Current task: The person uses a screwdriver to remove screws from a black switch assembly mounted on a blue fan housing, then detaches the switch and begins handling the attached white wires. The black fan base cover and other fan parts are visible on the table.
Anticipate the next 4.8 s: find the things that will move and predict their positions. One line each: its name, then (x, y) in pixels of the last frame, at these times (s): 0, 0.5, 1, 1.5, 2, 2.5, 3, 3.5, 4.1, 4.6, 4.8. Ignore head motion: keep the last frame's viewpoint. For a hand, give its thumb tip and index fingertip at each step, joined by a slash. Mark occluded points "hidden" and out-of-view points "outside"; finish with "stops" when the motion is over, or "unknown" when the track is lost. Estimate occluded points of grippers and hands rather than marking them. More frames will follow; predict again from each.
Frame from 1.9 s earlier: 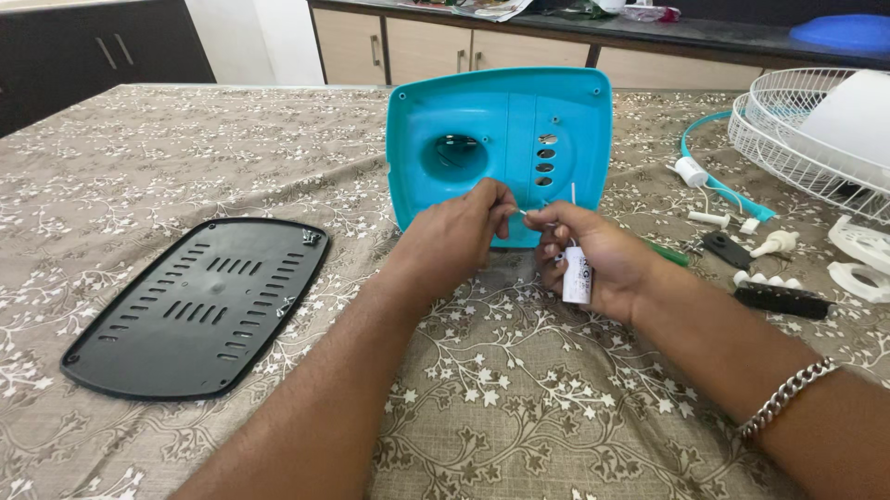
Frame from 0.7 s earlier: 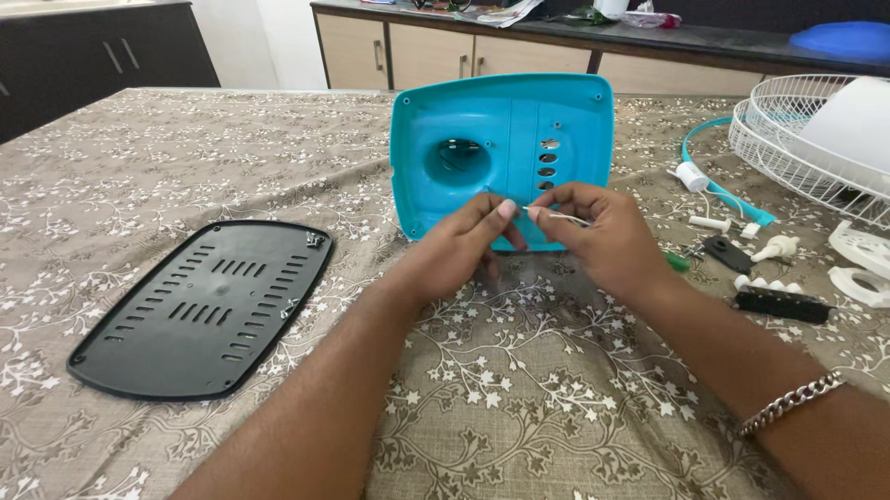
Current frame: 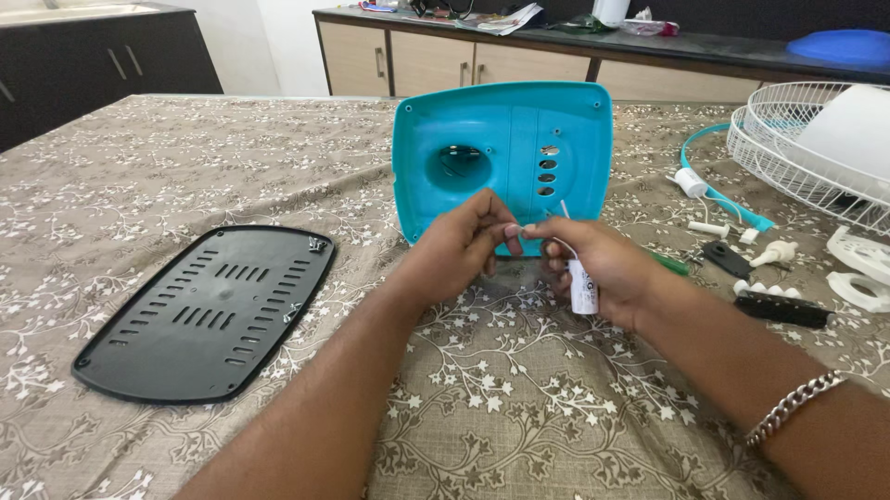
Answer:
white capacitor with wire leads: (583, 287) (588, 242) (578, 236) (583, 240) (586, 287) (555, 262) (578, 313) stops
blue plastic fan base housing: (502, 167) (502, 167) (502, 167) (502, 167) (502, 167) (502, 167) (526, 168) (532, 180) (529, 174) (526, 175) (509, 170)
left hand: (512, 227)/(511, 230) (500, 211)/(513, 238) (512, 225)/(511, 236) (501, 210)/(513, 237) (513, 225)/(512, 230) (411, 157)/(364, 136) (445, 196)/(426, 152) (444, 229)/(437, 169) (443, 210)/(428, 162) (436, 203)/(419, 168) (426, 199)/(408, 167)
right hand: (534, 226)/(543, 242) (537, 239)/(539, 224) (532, 231)/(527, 238) (533, 234)/(533, 230) (531, 226)/(530, 238) (503, 283)/(517, 250) (478, 210)/(474, 190) (478, 207)/(466, 202) (467, 192)/(468, 193) (464, 209)/(452, 191) (466, 194)/(459, 178)

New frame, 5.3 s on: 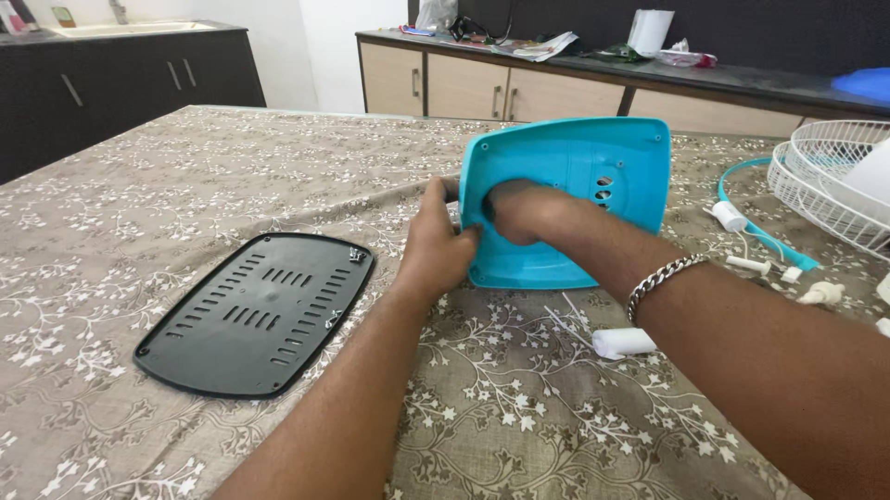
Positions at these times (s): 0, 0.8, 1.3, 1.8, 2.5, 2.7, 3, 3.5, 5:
blue plastic fan base housing: (565, 200) (552, 208) (557, 181) (554, 221) (546, 222) (541, 224) (551, 226) (565, 240) (557, 202)
thin dark fan wires: hidden hidden (518, 191) (512, 220) (509, 202) (501, 199) (503, 197) (504, 211) (530, 202)
left hand: (476, 224)/(462, 190) (470, 220)/(448, 192) (473, 203)/(445, 184) (473, 229)/(469, 187) (494, 210)/(492, 201) (488, 204)/(491, 196) (483, 204)/(490, 194) (474, 225)/(484, 198) (525, 232)/(533, 232)
right hand: (507, 223)/(498, 220) (514, 224)/(508, 202) (550, 211)/(526, 203) (537, 233)/(513, 225) (663, 149)/(673, 150) (599, 189)/(588, 211) (579, 181)/(566, 192) (626, 159)/(617, 147) (617, 179)/(627, 142)

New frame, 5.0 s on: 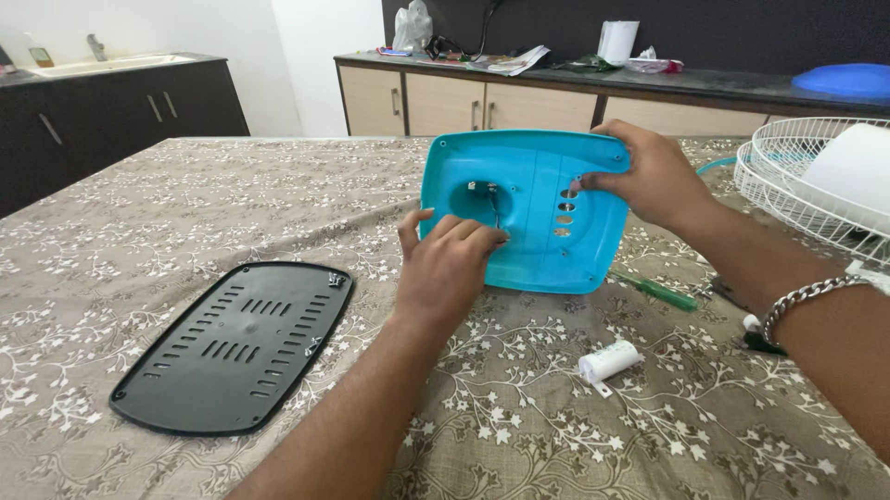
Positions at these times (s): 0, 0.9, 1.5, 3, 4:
white capacitor with wire leads: (609, 361) (599, 363) (569, 261) (565, 339) (565, 339)
thin dark fan wires: (495, 212) (509, 236) (492, 225) (488, 221) (503, 228)
left hand: (492, 243)/(501, 242) (524, 243)/(516, 242) (498, 231)/(495, 226) (487, 235)/(484, 234) (495, 259)/(494, 244)
right hand: (581, 184)/(589, 148) (589, 366)/(562, 327) (575, 263)/(550, 236) (501, 244)/(493, 225) (515, 252)/(506, 251)

